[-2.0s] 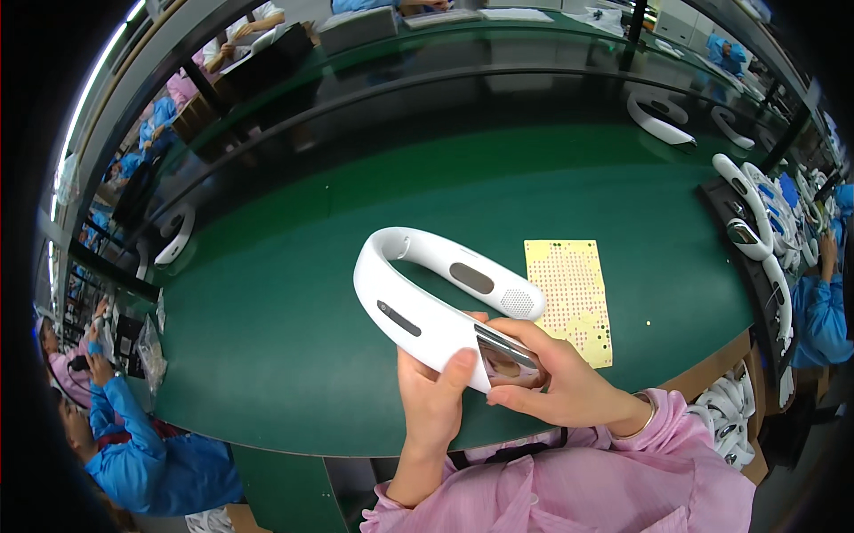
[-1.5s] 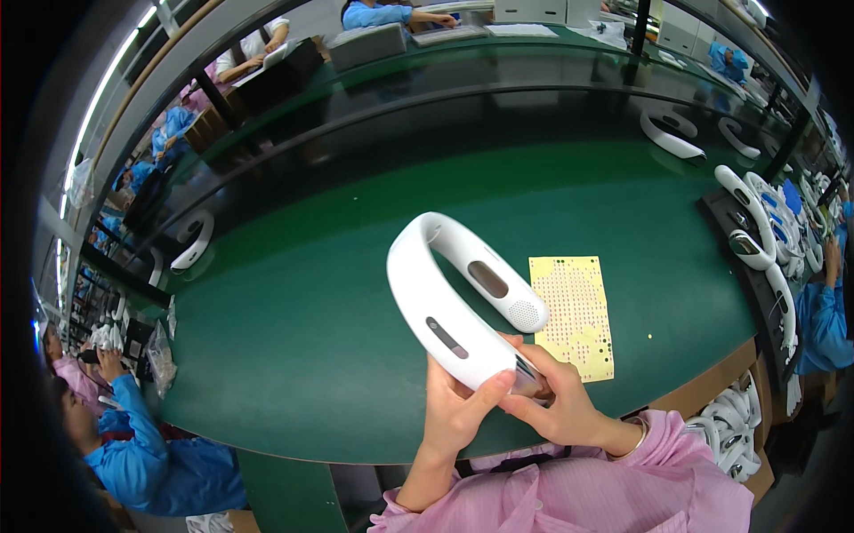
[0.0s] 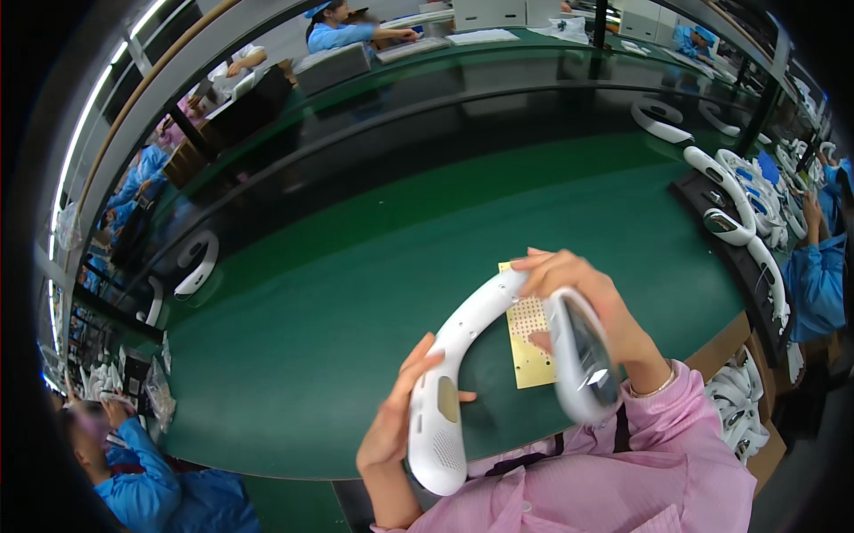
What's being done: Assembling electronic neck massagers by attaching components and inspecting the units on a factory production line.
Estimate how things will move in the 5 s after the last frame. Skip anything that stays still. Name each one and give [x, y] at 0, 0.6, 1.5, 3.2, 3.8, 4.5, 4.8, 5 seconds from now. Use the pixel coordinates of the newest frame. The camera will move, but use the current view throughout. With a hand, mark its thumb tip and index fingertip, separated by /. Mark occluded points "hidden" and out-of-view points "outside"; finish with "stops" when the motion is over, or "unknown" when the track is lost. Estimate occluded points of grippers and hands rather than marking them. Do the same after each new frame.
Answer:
white neck massager: [491, 296] [472, 417] [397, 180] [520, 133] stops
white neck massager: [205, 266] [205, 266] [205, 266] [357, 294] [387, 299] [386, 306] [382, 296] [388, 298]
left hand: [418, 382]/[428, 348] [322, 346]/[391, 341] [373, 355]/[384, 345] [360, 369]/[395, 332] [385, 351]/[418, 335] [398, 358]/[430, 345] [372, 368]/[405, 333] [410, 376]/[373, 340]
right hand: [536, 344]/[532, 300] [534, 257]/[506, 281] [445, 174]/[436, 184] [502, 329]/[475, 308] [508, 328]/[479, 323] [505, 334]/[476, 330] [512, 330]/[491, 310] [527, 332]/[513, 295]

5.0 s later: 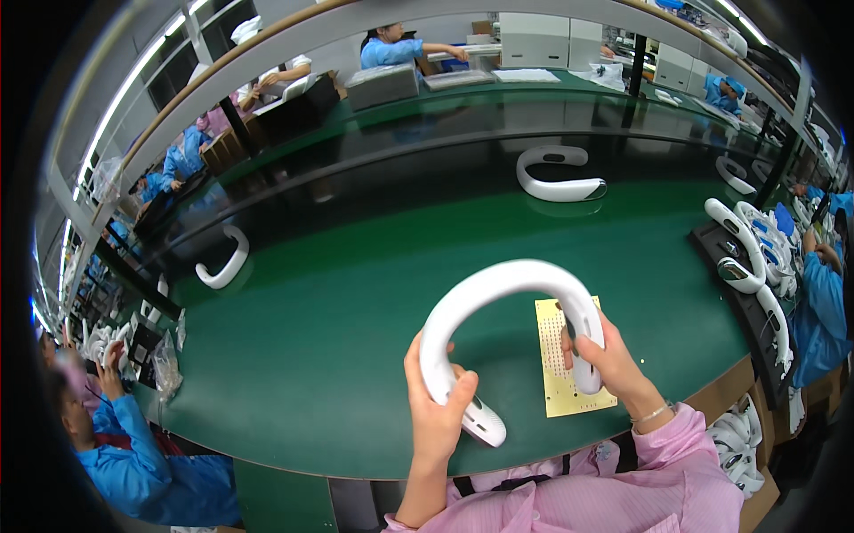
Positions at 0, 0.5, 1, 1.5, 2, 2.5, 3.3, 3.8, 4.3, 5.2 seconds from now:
white neck massager: [504, 277] [466, 331] [547, 301] [546, 333] [493, 413] [442, 331] [393, 174] stops
white neck massager: [235, 261] [235, 261] [235, 261] [235, 261] [235, 261] [235, 261] [296, 246] [381, 217] [387, 296] [411, 304]
left hand: [470, 370]/[434, 336] [448, 360]/[441, 342] [439, 373]/[459, 345] [480, 425]/[439, 378] [362, 349]/[418, 367] [405, 353]/[429, 349] [304, 265]/[284, 254] [352, 258]/[369, 261] [397, 374]/[431, 331] [434, 361]/[456, 342]
right hand: [574, 341]/[561, 311] [570, 429]/[539, 346] [546, 386]/[539, 333] [575, 341]/[586, 299] [573, 286]/[521, 314] [498, 267]/[499, 263] [455, 286]/[455, 262] [462, 262]/[472, 211] [519, 338]/[511, 323] [503, 344]/[493, 335]

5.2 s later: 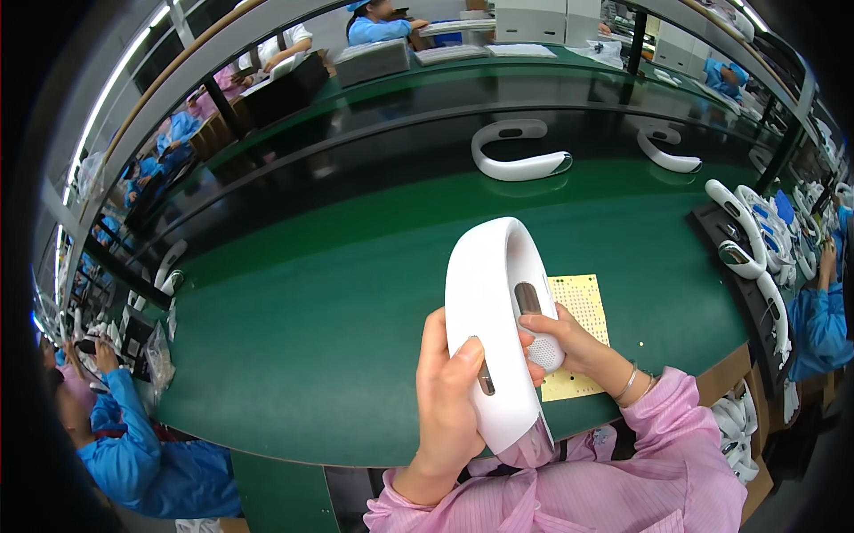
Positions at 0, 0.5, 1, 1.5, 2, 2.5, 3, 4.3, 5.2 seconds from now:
white neck massager: [483, 260] [481, 268] [487, 288] [434, 316] [511, 259] [524, 313] [492, 413] [452, 177] [452, 177]
white neck massager: [167, 266] [167, 266] [167, 266] [167, 266] [167, 266] [167, 266] [167, 266] [167, 266] [251, 223]
left hand: [465, 338]/[485, 316] [465, 347]/[482, 323] [427, 336]/[384, 306] [431, 326]/[430, 310] [447, 334]/[449, 309] [467, 416]/[413, 348] [355, 326]/[412, 320] [267, 257]/[247, 253] [356, 282]/[324, 267]
right hand: [522, 318]/[509, 309] [520, 321]/[506, 312] [560, 339]/[570, 265] [550, 441]/[511, 337] [548, 337]/[540, 304] [592, 308]/[607, 262] [578, 249]/[546, 275] [441, 283]/[431, 257] [411, 286]/[413, 265]

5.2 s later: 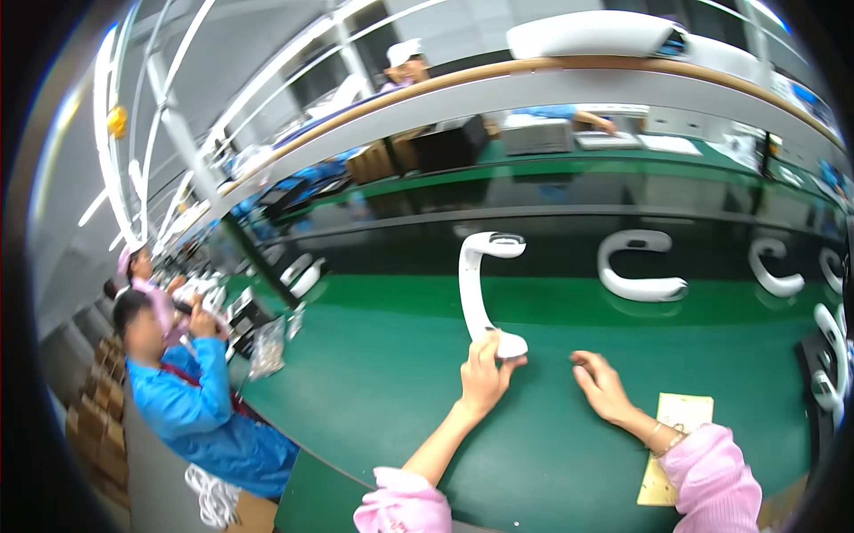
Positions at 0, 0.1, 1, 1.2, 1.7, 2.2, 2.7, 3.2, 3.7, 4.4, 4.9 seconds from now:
white neck massager: [471, 286] [524, 310] [630, 393] [632, 384] [643, 377] [635, 385] [641, 389] [653, 375] [626, 406] [691, 426] [646, 497]
left hand: [520, 358]/[498, 337] [550, 396]/[538, 375] [545, 453]/[578, 417] [530, 443]/[563, 410] [525, 429]/[562, 421] [578, 430]/[616, 416] [601, 439]/[627, 434] [535, 442]/[573, 425] [555, 428]/[552, 412] [579, 494]/[565, 429] [527, 404]/[563, 423]
right hand: [573, 377]/[575, 356] [586, 365]/[546, 383] [657, 454]/[666, 412] [661, 451]/[671, 411] [675, 450]/[678, 410] [659, 438]/[657, 419] [651, 440]/[646, 423] [663, 441]/[662, 418] [662, 497]/[655, 442] [705, 417]/[719, 382] [703, 378]/[677, 388]

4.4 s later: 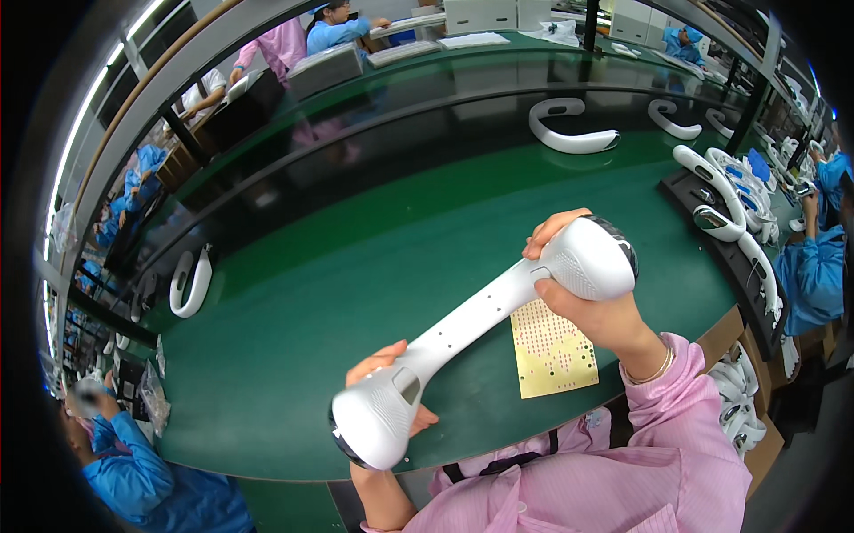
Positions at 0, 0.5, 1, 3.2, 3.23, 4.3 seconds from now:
white neck massager: [474, 317] [468, 421] [454, 397] [508, 151] stops
white neck massager: [191, 292] [191, 292] [191, 292] [369, 306] [370, 306] [388, 364]
left hand: [432, 418]/[383, 352] [322, 341]/[380, 345] [334, 335]/[378, 319] [356, 380]/[394, 355] [355, 378]/[393, 354] [392, 414]/[428, 383]
right hand: [538, 289]/[539, 242] [519, 242]/[495, 263] [479, 272]/[480, 260] [501, 343]/[499, 329] [500, 344]/[499, 330] [484, 359]/[473, 348]

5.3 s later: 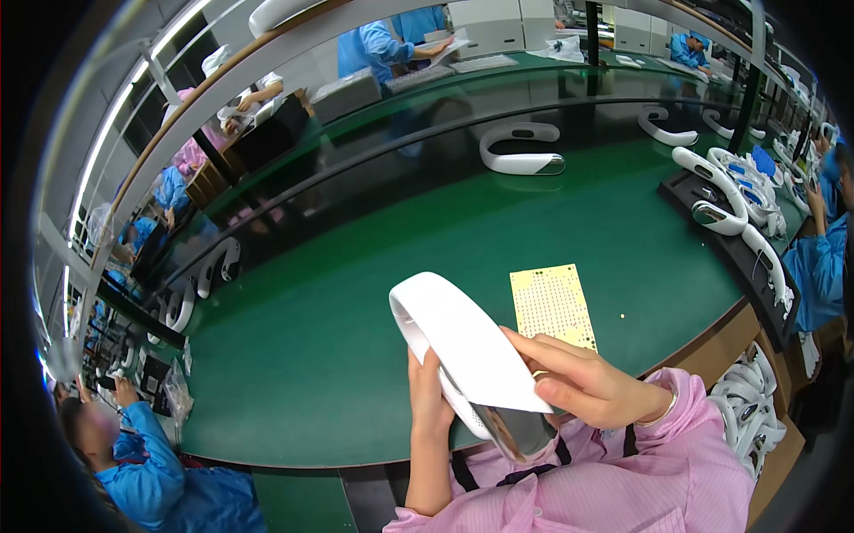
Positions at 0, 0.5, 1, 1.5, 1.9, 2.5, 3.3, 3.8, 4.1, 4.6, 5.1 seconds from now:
white neck massager: [440, 317] [511, 323] [479, 421] [475, 360] [340, 287] [330, 293] [329, 284] [322, 265] [334, 217] [362, 164] [362, 164]
white neck massager: [218, 257] [218, 257] [218, 257] [218, 257] [218, 257] [218, 257] [218, 257] [218, 257] [218, 257] [218, 257] [224, 161]
left hand: [439, 343]/[436, 326] [445, 407]/[425, 351] [342, 365]/[392, 357] [372, 328]/[418, 326] [391, 323]/[388, 309] [398, 314]/[407, 307] [402, 310]/[400, 302] [385, 295]/[386, 285] [348, 304]/[356, 297] [323, 247]/[301, 245] [294, 217]/[312, 216]
right hand: [534, 394]/[505, 328] [544, 306]/[551, 260] [532, 278]/[507, 289] [526, 283]/[522, 284] [564, 242]/[501, 292] [526, 389]/[502, 374] [490, 378]/[475, 358] [472, 359]/[456, 336] [446, 263]/[430, 243] [420, 276]/[415, 254] [418, 263]/[433, 218]

